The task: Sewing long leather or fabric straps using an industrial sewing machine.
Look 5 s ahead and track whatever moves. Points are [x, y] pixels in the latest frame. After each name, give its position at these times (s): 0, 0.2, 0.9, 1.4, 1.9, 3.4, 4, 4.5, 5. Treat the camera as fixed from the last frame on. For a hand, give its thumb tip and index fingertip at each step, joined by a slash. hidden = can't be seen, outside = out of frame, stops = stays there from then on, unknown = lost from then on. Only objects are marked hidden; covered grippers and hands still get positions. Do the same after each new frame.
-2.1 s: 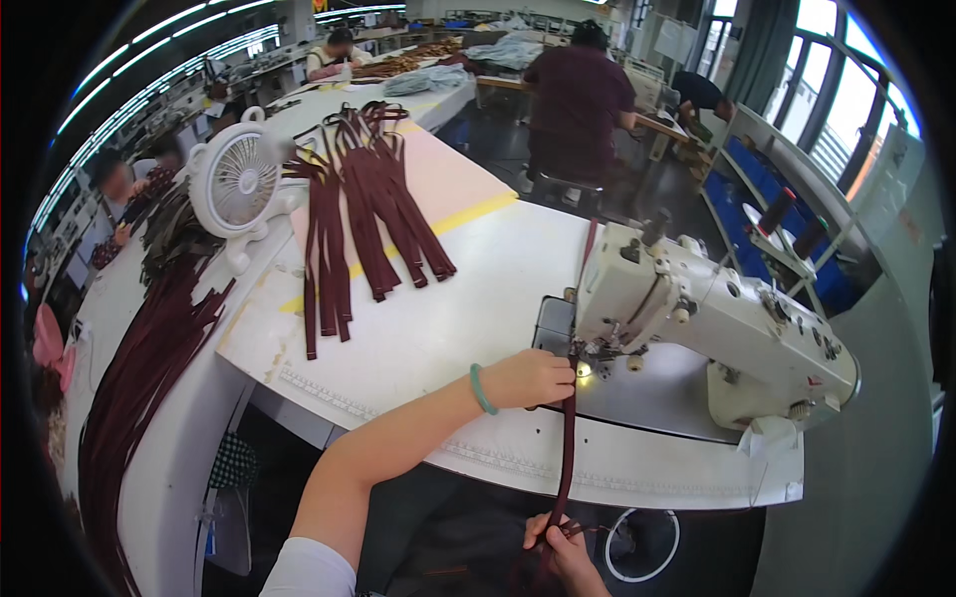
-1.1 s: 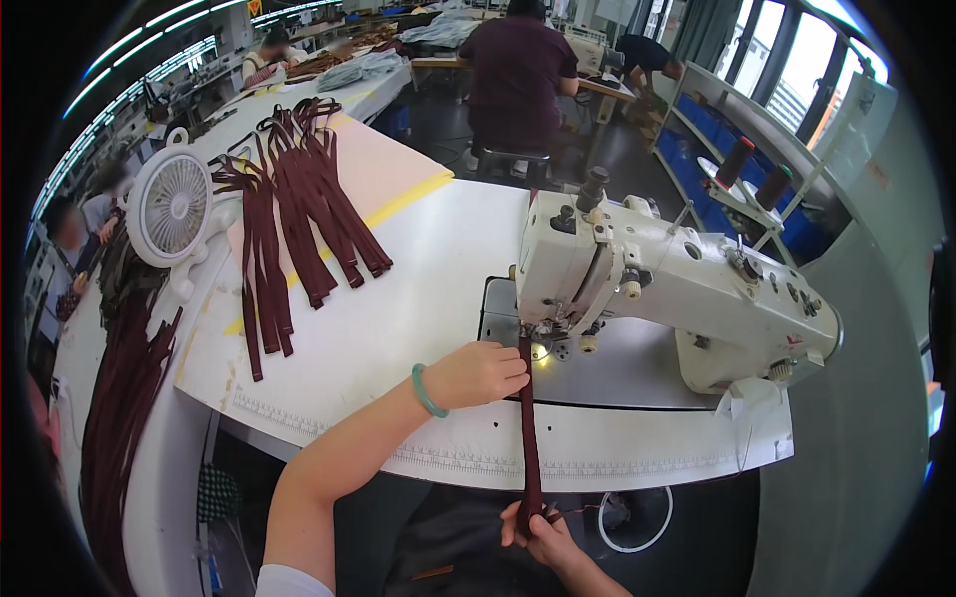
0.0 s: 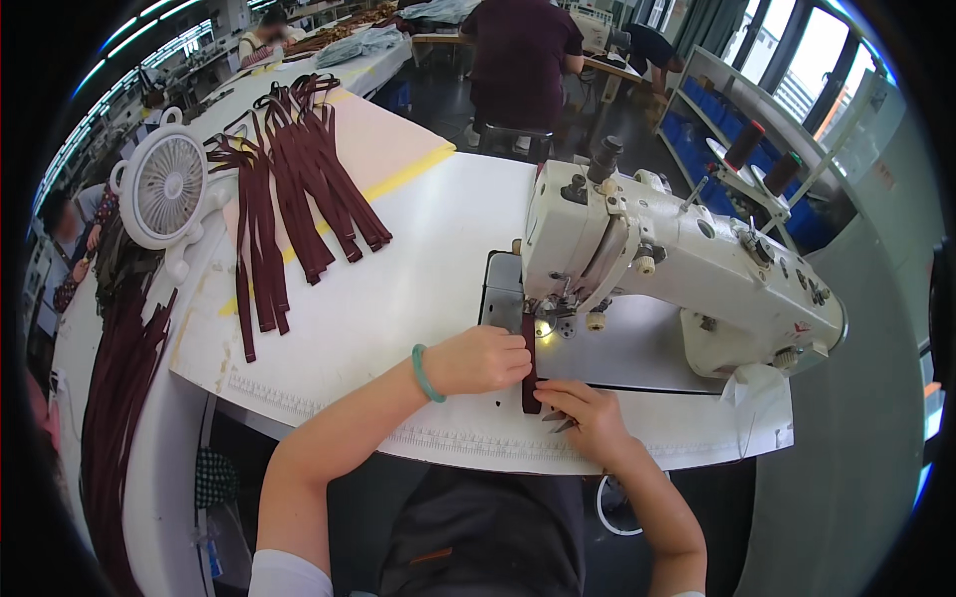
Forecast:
maroon strap: [529, 351] [531, 341] [528, 323] [522, 306] [538, 191] [441, 232] [446, 223] [451, 224] [440, 223]
metal thread snips: [560, 421] [559, 413] [549, 378] [582, 401] hidden hidden hidden hidden hidden
left hand: [509, 372]/[513, 368] [508, 375]/[524, 369] [513, 355]/[513, 348] [513, 310]/[518, 303] [521, 298]/[531, 291] [503, 330]/[521, 327] [507, 323]/[524, 323] stops
right hand: [566, 414]/[542, 394] [561, 408]/[541, 391] [555, 369]/[536, 351] [591, 395]/[575, 372] [774, 351]/[779, 334] [828, 351]/[818, 341] [828, 350]/[820, 346] [847, 326]/[841, 330] [848, 329]/[841, 325]

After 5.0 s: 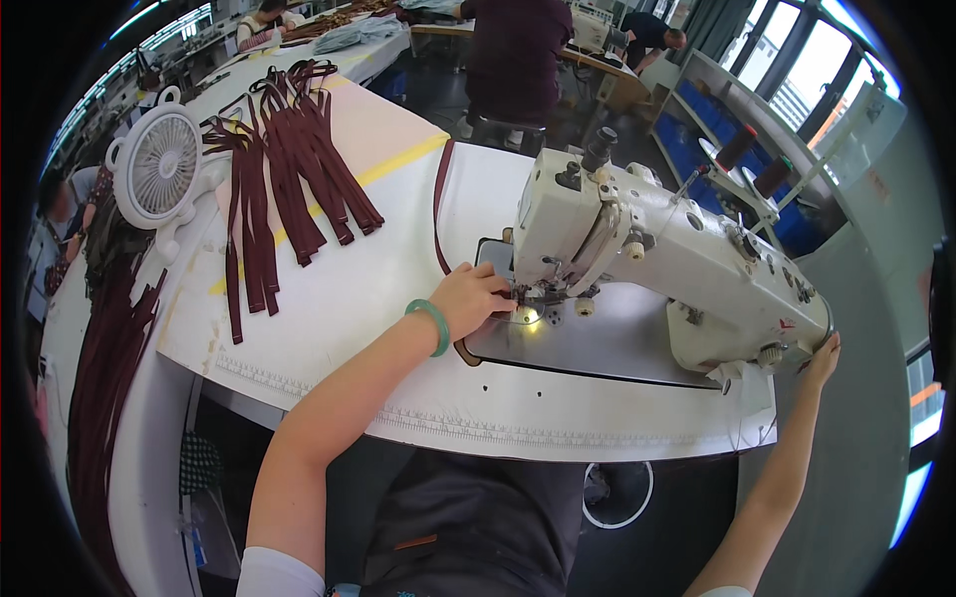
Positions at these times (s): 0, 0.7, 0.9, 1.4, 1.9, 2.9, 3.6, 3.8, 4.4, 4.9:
maroon strap: [436, 209] [443, 212] [445, 247] [427, 237] [432, 295] [521, 385] [519, 367] [525, 362] [521, 351] [520, 344]
maroon strap: [232, 269] [232, 269] [232, 269] [232, 269] [232, 269] [232, 269] [243, 265] [216, 249] [243, 330] [234, 376]
left hand: [492, 307]/[510, 308] [493, 311]/[500, 305] [511, 362]/[512, 350] [514, 349]/[512, 341] [504, 463]/[507, 449] [490, 521]/[484, 510] [248, 311]/[238, 311] [312, 333]/[299, 329] [389, 510]/[387, 508] [352, 461]/[361, 461]
right hand: [836, 334]/[829, 330] [817, 351]/[810, 344] [816, 354]/[809, 348] [795, 392]/[789, 381] [528, 398]/[518, 384] [529, 425]/[519, 417] [531, 422]/[516, 414] stops

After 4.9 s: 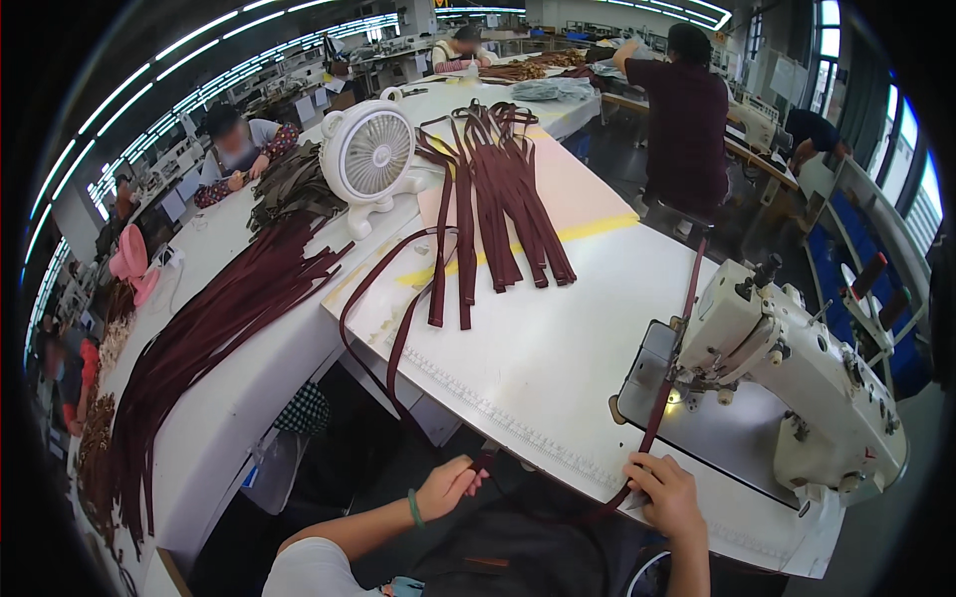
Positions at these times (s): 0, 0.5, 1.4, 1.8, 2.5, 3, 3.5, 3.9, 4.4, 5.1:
maroon strap: [656, 418] [660, 411] [670, 411] [657, 408] [655, 418] [655, 418] [643, 418] [643, 417] [665, 409] [666, 385]
maroon strap: [396, 358] [417, 372] [479, 448] [477, 445] [560, 449] [603, 449] [604, 414] [604, 415] [599, 458] [600, 456]
metal thread snips: hidden hidden hidden hidden [627, 499] [626, 500] [611, 483] [611, 481] [639, 495] [635, 493]
left hand: [466, 470]/[473, 473] [397, 415]/[398, 420] [459, 448]/[494, 452] [453, 458]/[464, 455] [577, 429]/[606, 421] [638, 430]/[651, 416] [621, 419]/[643, 399] [621, 421]/[645, 401] [642, 431]/[659, 405] [633, 412]/[651, 410]
right hand: [636, 485]/[632, 472] [634, 485]/[634, 473] [644, 490]/[637, 477] [637, 487]/[629, 471] [631, 486]/[628, 471] [626, 487]/[626, 474] [617, 482]/[618, 474] [615, 481]/[615, 475] [641, 480]/[641, 463] [641, 478]/[642, 462]

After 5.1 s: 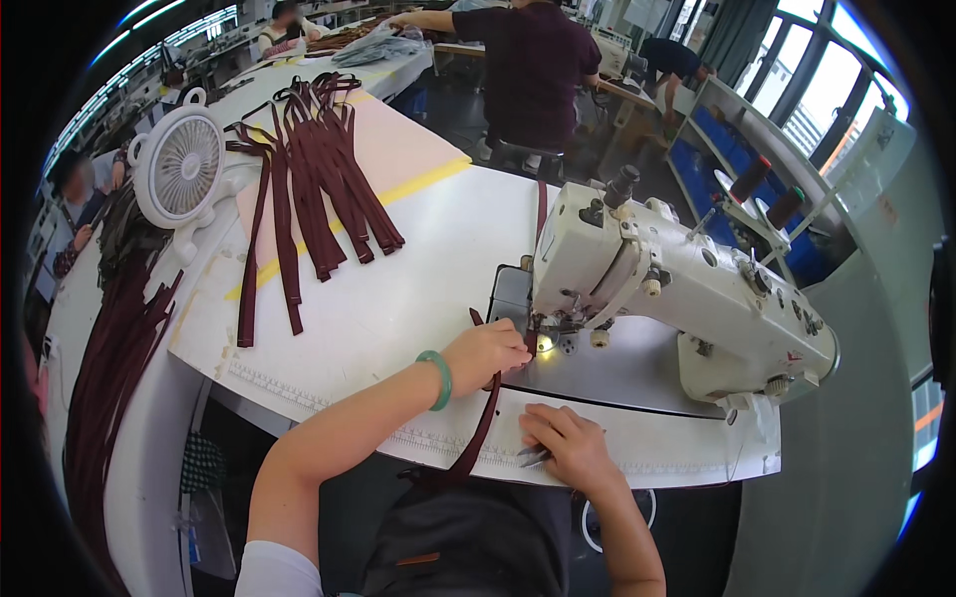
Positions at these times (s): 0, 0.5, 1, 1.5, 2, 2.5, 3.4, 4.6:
maroon strap: [533, 331] [550, 204] [549, 206] [541, 210] [545, 206] [552, 202] [497, 211] [532, 224]
maroon strap: [482, 425] [481, 430] [484, 426] [483, 412] [485, 407] [488, 403] [473, 398] [510, 423]
metal thread snips: [535, 455] [563, 462] [658, 457] hidden hidden hidden hidden hidden
left hand: [504, 368]/[524, 361] [511, 356]/[525, 347] [516, 346]/[520, 338] [519, 330]/[528, 315] [519, 333]/[526, 316] [520, 329]/[529, 311] [486, 295]/[502, 270] [516, 369]/[525, 338]
right hand: [536, 437]/[530, 422] [560, 443]/[560, 427] [663, 425]/[663, 414] [849, 357]/[850, 353] [826, 369]/[819, 369] [833, 376]/[829, 375] [813, 373]/[804, 368] [832, 360]/[828, 364]

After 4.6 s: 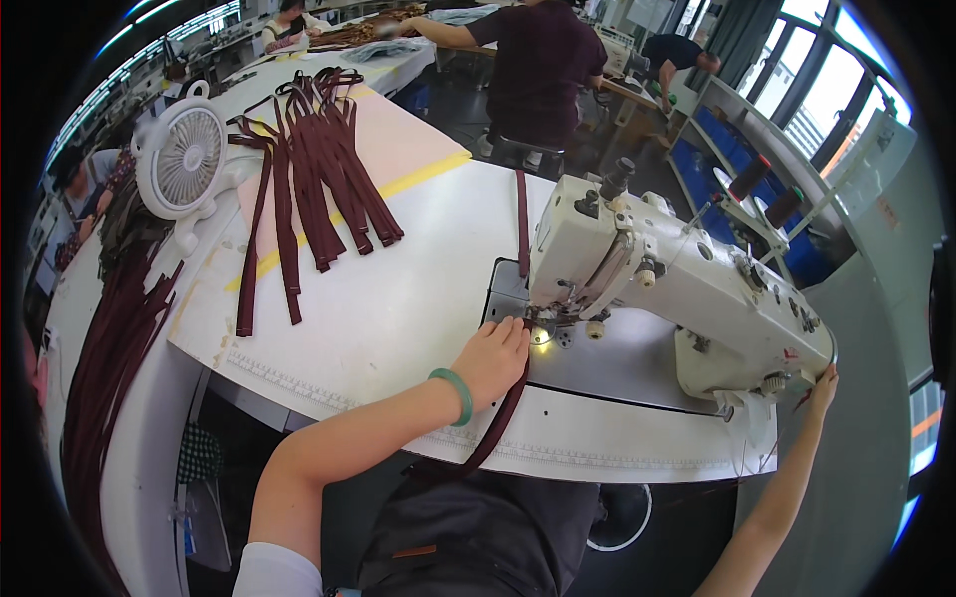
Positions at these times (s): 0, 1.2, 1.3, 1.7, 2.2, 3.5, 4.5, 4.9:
maroon strap: [523, 224] [523, 224] [523, 224] [523, 224] [523, 224] [530, 211] [462, 235] [229, 159]
metal thread snips: hidden hidden hidden hidden hidden [645, 432] [489, 299] [533, 417]
left hand: [511, 361]/[520, 331] [503, 355]/[526, 332] [503, 353]/[526, 330] [496, 354]/[522, 328] [502, 356]/[526, 331] [506, 265]/[499, 260] [478, 274]/[479, 265] [92, 249]/[96, 235]
right hand: [828, 359]/[823, 364] [837, 361]/[830, 359] [836, 355]/[831, 358] [817, 373]/[810, 368] [813, 386]/[805, 380] [632, 420]/[613, 415] [507, 305]/[490, 307] [537, 425]/[517, 421]

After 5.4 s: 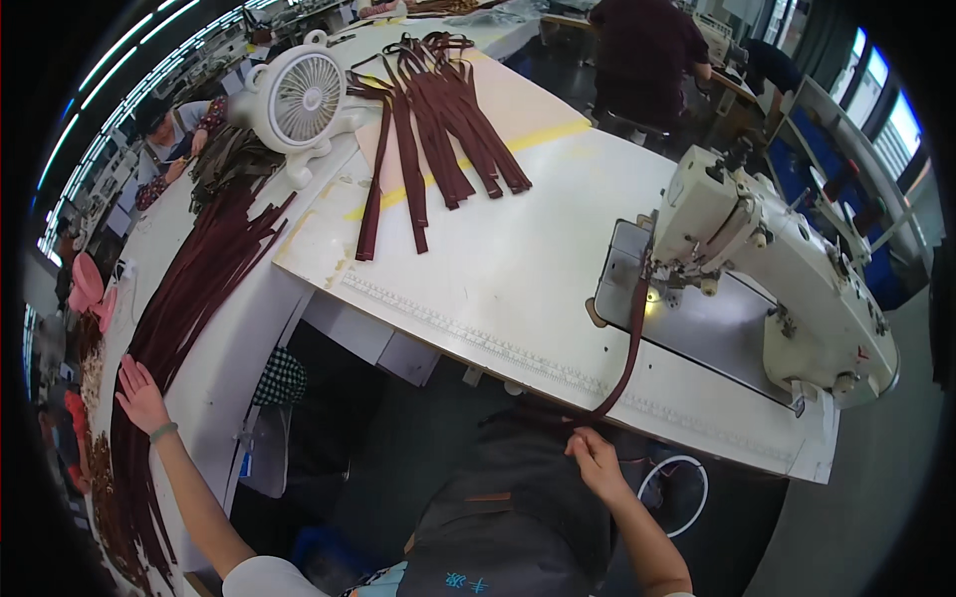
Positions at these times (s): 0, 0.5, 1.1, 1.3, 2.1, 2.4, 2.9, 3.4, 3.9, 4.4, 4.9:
maroon strap: [621, 381] [583, 432] [614, 386] [621, 370] [585, 344] [590, 358] [600, 375] [612, 359] [506, 411] hidden outside
metal thread snips: [605, 424] [569, 467] [807, 499] [857, 449] hidden hidden [617, 309] [610, 284] [629, 260] [619, 280] [605, 307]
left hand: [114, 389]/[118, 364] [504, 486]/[515, 472] [580, 335]/[593, 322] [624, 322]/[643, 303] [575, 269]/[582, 252] [586, 310]/[580, 277] [594, 377]/[602, 333] [601, 396]/[605, 373] [458, 445]/[454, 432] unknown
right hand: [573, 436]/[567, 419] [539, 467]/[536, 472] [812, 468]/[826, 454] [879, 440]/[881, 434] [892, 378]/[887, 383] [904, 410]/[898, 407] [625, 324]/[635, 315] [597, 296]/[622, 283] [619, 267]/[634, 259] [601, 281]/[624, 276] [604, 316]/[616, 307]

